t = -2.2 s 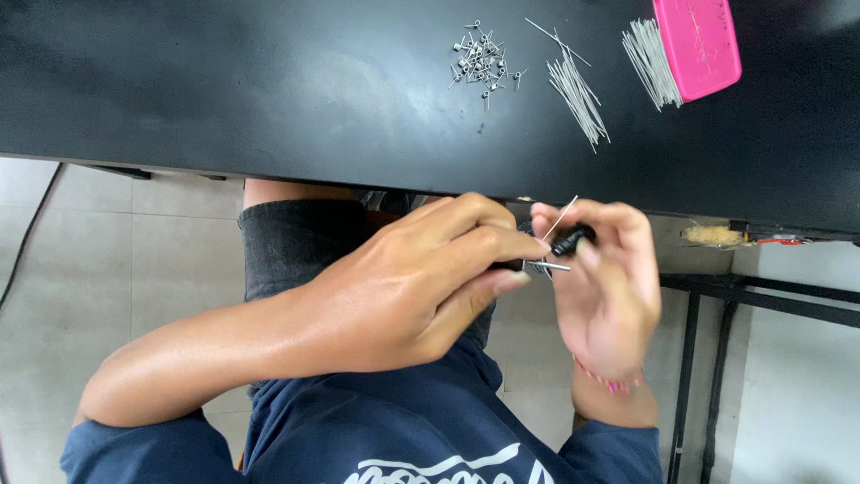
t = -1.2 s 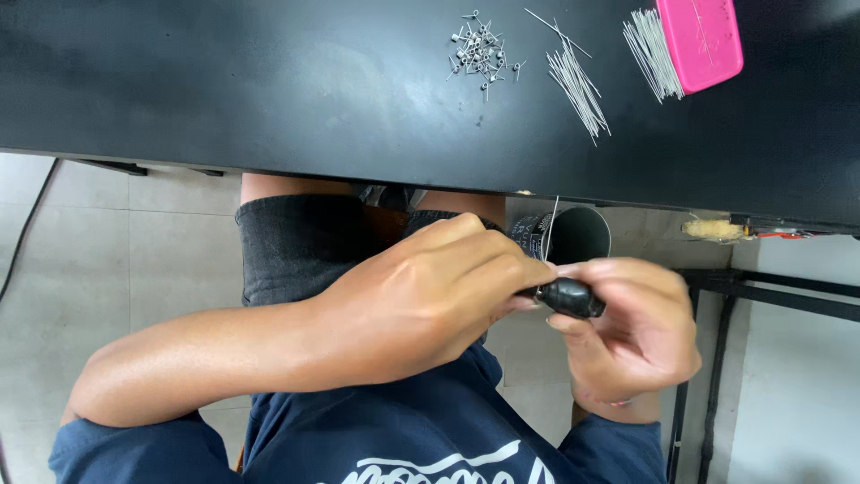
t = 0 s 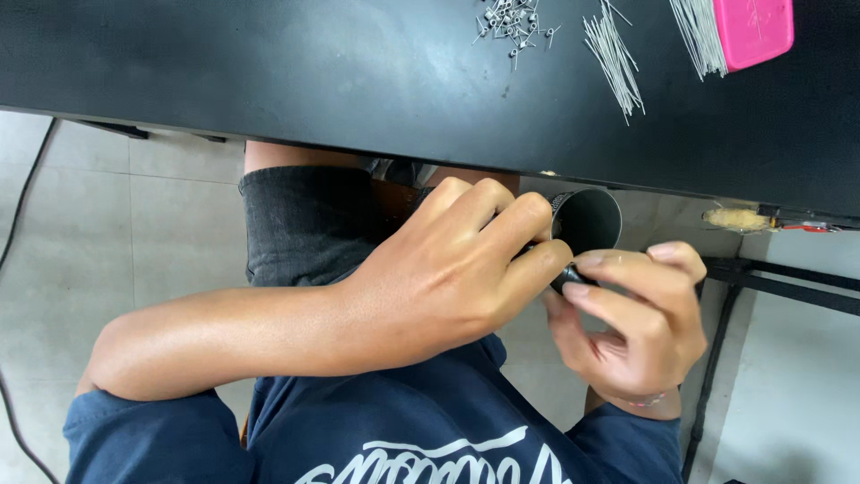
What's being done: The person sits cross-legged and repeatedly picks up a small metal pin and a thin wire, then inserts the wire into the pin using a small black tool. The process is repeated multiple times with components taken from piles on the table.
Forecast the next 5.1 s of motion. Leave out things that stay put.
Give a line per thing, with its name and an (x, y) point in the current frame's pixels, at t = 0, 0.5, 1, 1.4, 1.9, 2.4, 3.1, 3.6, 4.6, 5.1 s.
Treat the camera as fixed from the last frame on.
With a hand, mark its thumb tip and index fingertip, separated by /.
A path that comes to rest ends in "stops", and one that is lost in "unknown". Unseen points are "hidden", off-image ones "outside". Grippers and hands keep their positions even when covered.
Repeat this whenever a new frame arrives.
black-handled tool with metal shaft: (521, 247) (510, 245) (499, 243) (502, 246) (505, 249) (508, 242) (496, 242) (505, 238) (513, 253) (517, 260)
short black winding knob: (571, 280) (582, 313) (586, 299) (583, 289) (589, 311) (567, 286) (586, 305) (576, 290) (595, 296) (663, 250)
thin silver wire: (554, 323) (570, 315) (585, 307) hidden hidden hidden hidden hidden hidden hidden
left hand: (528, 227)/(546, 244) (555, 250)/(553, 264) (541, 242)/(537, 265) (532, 249)/(526, 276) (539, 252)/(535, 273) (524, 233)/(530, 250) (539, 243)/(534, 263) (517, 227)/(518, 252) (581, 325)/(599, 308) (512, 291)/(537, 230)
right hand: (551, 297)/(585, 285) (608, 285)/(576, 243) (589, 326)/(573, 235) (589, 303)/(646, 230) (562, 309)/(585, 255) (549, 296)/(585, 282) (569, 316)/(580, 246) (555, 303)/(589, 270) (639, 273)/(569, 207) (684, 253)/(695, 245)

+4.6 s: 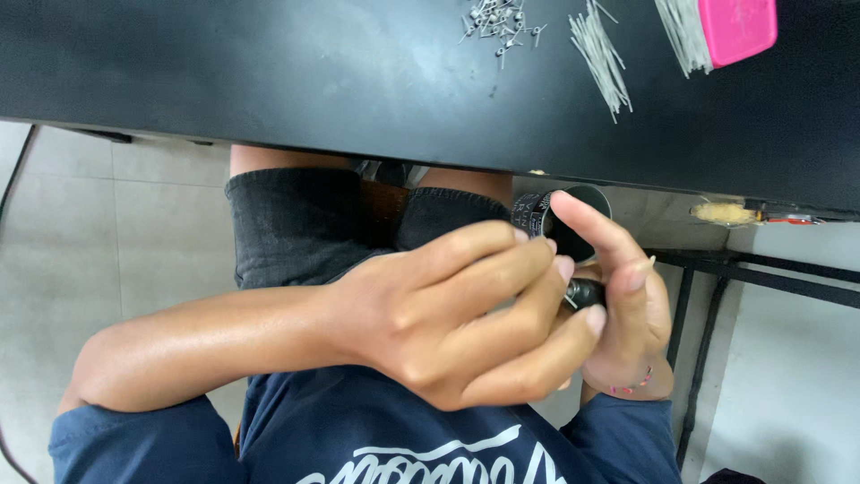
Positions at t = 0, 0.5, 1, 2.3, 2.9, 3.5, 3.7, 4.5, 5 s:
black-handled tool with metal shaft: (503, 254) (508, 261) hidden (556, 343) (558, 334) (569, 266) (569, 274) (529, 241) (505, 221)
short black winding knob: (586, 294) (653, 247) (636, 101) hidden (605, 341) (632, 270) (627, 290) (582, 273) (587, 268)
thin silver wire: hidden hidden hidden (589, 343) (589, 349) (620, 212) (608, 221) (560, 343) (566, 319)
small metal pin: hidden hidden hidden (564, 349) (573, 355) (572, 270) hidden hidden hidden
left hand: (572, 327)/(589, 309) (503, 291)/(526, 230) unknown
right hand: (629, 271)/(559, 205) (674, 250)/(684, 242) (610, 74)/(628, 70) (634, 351)/(630, 338) (601, 359)/(606, 354) (653, 293)/(652, 257) (616, 304)/(649, 277) (596, 227)/(580, 282) (562, 275)/(593, 262)

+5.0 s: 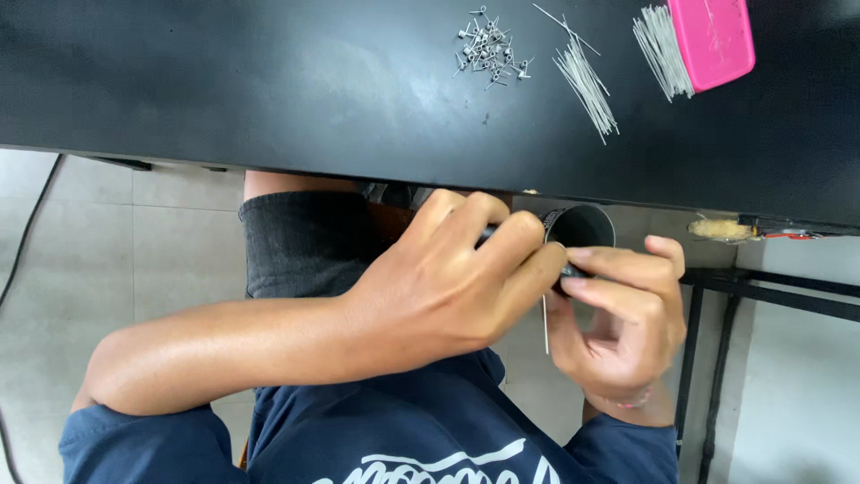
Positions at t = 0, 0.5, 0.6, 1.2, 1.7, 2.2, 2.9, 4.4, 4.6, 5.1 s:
black-handled tool with metal shaft: (488, 235) (490, 247) (490, 249) (493, 263) (477, 248) (491, 266) (473, 253) (484, 261) (483, 258) hidden
short black winding knob: (570, 278) (570, 286) (568, 298) (568, 299) (567, 299) (579, 322) (567, 302) hidden (571, 310) (595, 219)
left hand: (522, 235)/(531, 251) (521, 247)/(529, 262) (523, 252)/(510, 287) (539, 270)/(523, 288) (518, 254)/(523, 265) (527, 268)/(523, 286) (513, 260)/(523, 272) (523, 258)/(535, 279) (511, 258)/(509, 281) (538, 318)/(555, 280)
right hand: (547, 285)/(575, 273) (558, 291)/(590, 261) (584, 280)/(607, 229) (580, 316)/(559, 234) (551, 303)/(576, 282) (563, 335)/(570, 265) (561, 319)/(595, 285) (589, 310)/(579, 254) (547, 312)/(560, 261) (587, 318)/(602, 248)

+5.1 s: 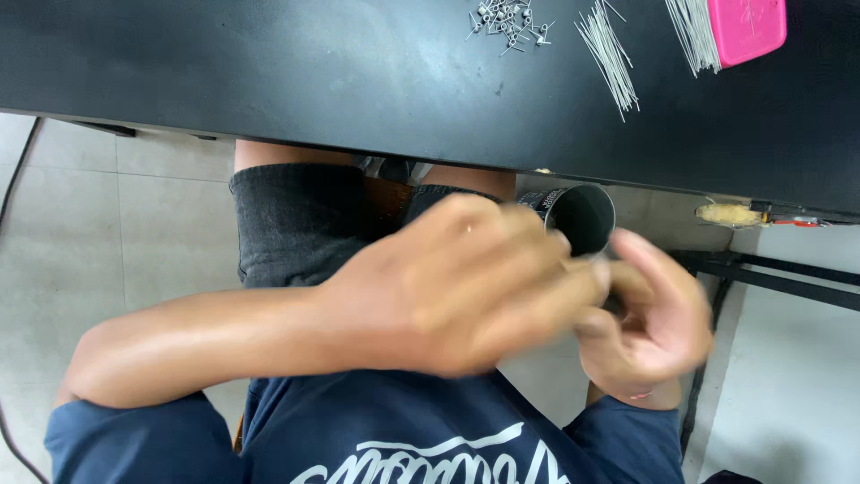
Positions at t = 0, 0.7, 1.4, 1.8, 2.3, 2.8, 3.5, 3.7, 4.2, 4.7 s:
black-handled tool with metal shaft: hidden hidden (606, 112) (567, 303) (584, 306) (578, 313) (550, 268) (545, 273) (522, 250) (497, 231)
short black winding knob: (617, 204) (645, 105) (636, 254) (618, 316) hidden hidden (601, 278) (582, 279) (571, 265) (580, 284)
thin silver wire: hidden hidden (598, 206) (603, 305) (607, 316) (597, 274) (582, 217) (577, 212) (563, 333) (599, 265)
small metal pin: hidden hidden hidden (578, 316) (578, 319) (577, 327) (546, 271) hidden hidden hidden
right hand: (607, 311)/(625, 235) (626, 72)/(632, 82) (633, 234)/(629, 219) (659, 310)/(647, 297) (629, 331)/(621, 321) (630, 293)/(610, 299) (610, 287)/(601, 270) (569, 298)/(616, 267) (573, 211)/(568, 286) (573, 297)/(589, 272)

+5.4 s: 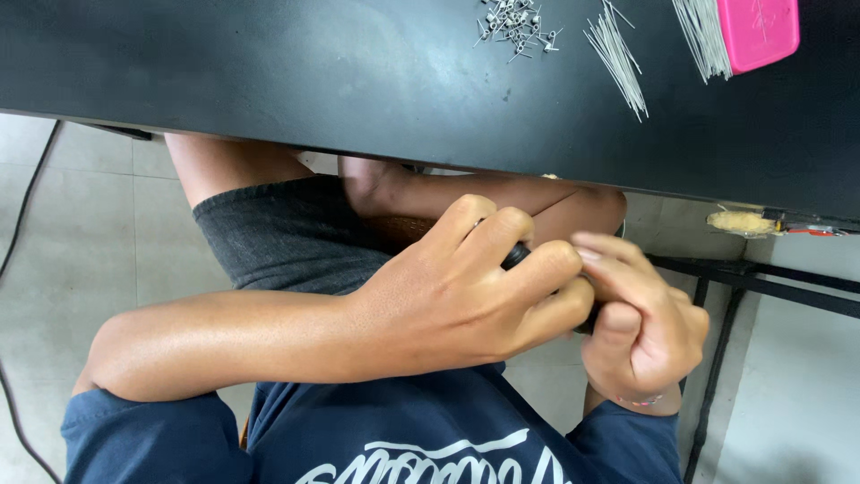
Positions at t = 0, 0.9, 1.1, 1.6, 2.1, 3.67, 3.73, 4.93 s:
short black winding knob: (589, 319) (592, 310) (593, 312) (596, 317) (593, 315) hidden (569, 295) (650, 109)
left hand: (556, 260)/(548, 276) (547, 264)/(527, 303) (545, 257)/(542, 291) (547, 257)/(542, 287) (546, 266)/(526, 302) (553, 253)/(577, 275) (566, 278)/(594, 288) (529, 56)/outside
right hand: (612, 312)/(584, 254) (626, 296)/(639, 236) (616, 304)/(594, 254) (613, 357)/(587, 250) (623, 299)/(644, 233) (592, 323)/(608, 244) (618, 296)/(587, 223) (634, 73)/(639, 83)

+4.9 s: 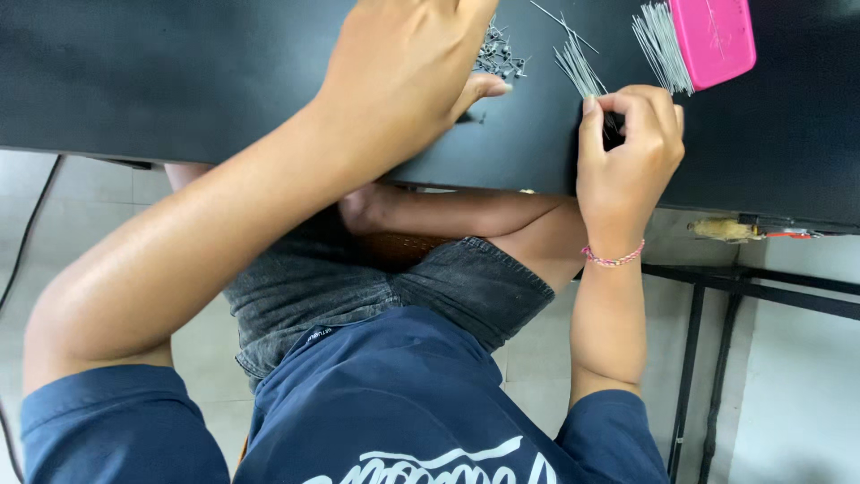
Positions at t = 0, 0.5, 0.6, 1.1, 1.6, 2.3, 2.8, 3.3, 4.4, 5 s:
black-handled tool with metal shaft: hidden (469, 127) (473, 124) (548, 181) (527, 353) (536, 348) (534, 291) (526, 291) (478, 248) (488, 266)
short black winding knob: (613, 129) (613, 138) (616, 138) hidden hidden hidden (606, 301) (579, 300) (563, 300) hidden
thin silver wire: hidden hidden hidden (569, 240) (568, 351) (570, 292) (571, 242) (560, 239) (576, 293) hidden
small metal pin: hidden hidden hidden hidden (536, 359) (540, 357) (536, 293) (533, 293) hidden hidden
left hand: (496, 87)/(470, 20) (488, 138)/(457, 116) (492, 141)/(465, 121) (527, 226)/(542, 199) (508, 326)/(515, 310) (522, 354)/(568, 360) (533, 305)/(558, 285) (530, 304)/(548, 285) (513, 250)/(514, 269) (531, 279)/(518, 299)
right hand: (596, 97)/(601, 106) (609, 94)/(602, 105) (611, 94)/(604, 105) (600, 274)/(598, 259) (619, 352)/(601, 343) (564, 358)/(591, 351) (611, 320)/(633, 288) (569, 319)/(606, 299) (550, 309)/(575, 290) (593, 285)/(563, 245)

